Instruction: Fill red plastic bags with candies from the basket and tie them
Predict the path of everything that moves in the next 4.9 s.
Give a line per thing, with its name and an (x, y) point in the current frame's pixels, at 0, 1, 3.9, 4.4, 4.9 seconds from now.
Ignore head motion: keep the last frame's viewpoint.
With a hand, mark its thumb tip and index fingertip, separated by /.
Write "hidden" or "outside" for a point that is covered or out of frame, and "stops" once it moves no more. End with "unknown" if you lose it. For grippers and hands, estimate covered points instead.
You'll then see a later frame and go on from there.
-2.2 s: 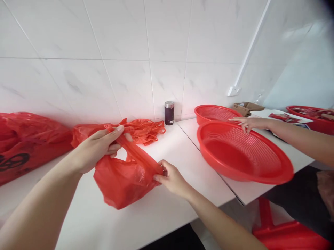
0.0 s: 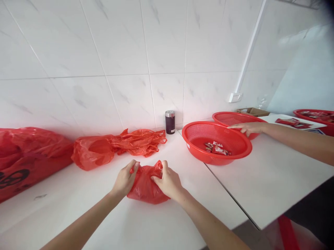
red plastic bag: hidden hidden (151, 136) (159, 169) (138, 167)
left hand: (138, 163)/(139, 168) (131, 167)/(131, 171) (140, 127)/(139, 128) (148, 143)/(151, 142) unknown
right hand: (154, 177)/(160, 169) (171, 169)/(176, 175) (191, 138)/(189, 141) (164, 163)/(164, 151) (143, 135)/(147, 127)

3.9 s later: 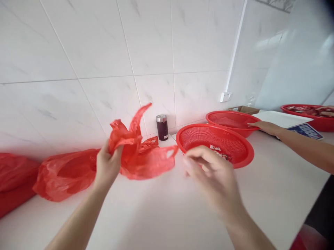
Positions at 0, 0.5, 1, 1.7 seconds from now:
red plastic bag: (138, 151) (150, 196) (119, 203) (145, 193)
left hand: (122, 142)/(122, 143) (134, 163)/(139, 159) unknown
right hand: (190, 160)/(186, 163) (157, 185)/(156, 167) (126, 155)/(131, 141) (172, 196)/(166, 164)

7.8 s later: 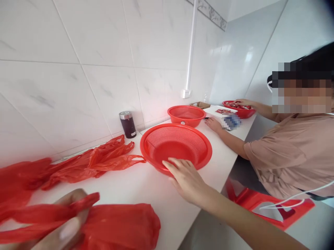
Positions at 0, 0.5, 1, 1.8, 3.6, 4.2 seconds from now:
red plastic bag: hidden outside (115, 249) outside (106, 206) (102, 221)
right hand: (172, 179)/(163, 165) (105, 217)/(106, 220) (100, 203)/(91, 193) (115, 196)/(117, 204) (144, 173)/(145, 177) (141, 175)/(142, 175)

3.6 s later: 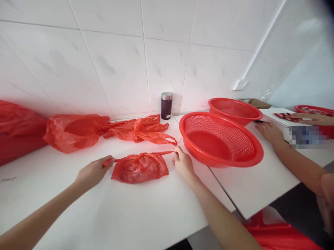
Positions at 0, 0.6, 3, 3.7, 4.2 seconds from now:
red plastic bag: (140, 168) (137, 178) hidden hidden hidden
red plastic bag: hidden hidden (156, 133) (152, 138) (149, 141)
red plastic basket: (220, 140) (220, 140) hidden hidden (241, 114)
red plastic basket: (235, 110) (235, 110) (255, 83) (204, 145) (230, 153)
right hand: (174, 155)/(173, 159) (172, 156)/(172, 156) (256, 108)/(257, 109) (251, 180)/(242, 174) (245, 186)/(244, 176)

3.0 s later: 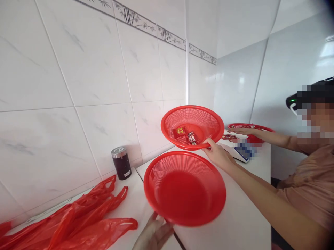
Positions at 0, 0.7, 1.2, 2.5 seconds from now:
red plastic bag: (94, 233) (87, 244) outside outside
red plastic basket: (192, 127) (159, 238) (198, 221) (193, 206)
right hand: (203, 148)/(204, 148) outside outside outside

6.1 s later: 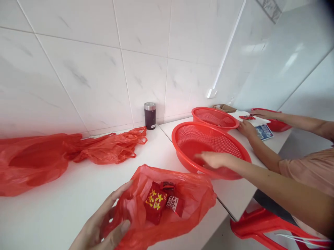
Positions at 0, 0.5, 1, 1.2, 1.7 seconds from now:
red plastic bag: (164, 205) (161, 203) (151, 218) (158, 217) (145, 239)
small red wrapped candy: hidden (184, 153) (148, 208) (148, 208) hidden
left hand: (127, 210)/(128, 181) (120, 200)/(122, 181) (95, 225)/(89, 243) (108, 241)/outside (50, 197)/(72, 183)

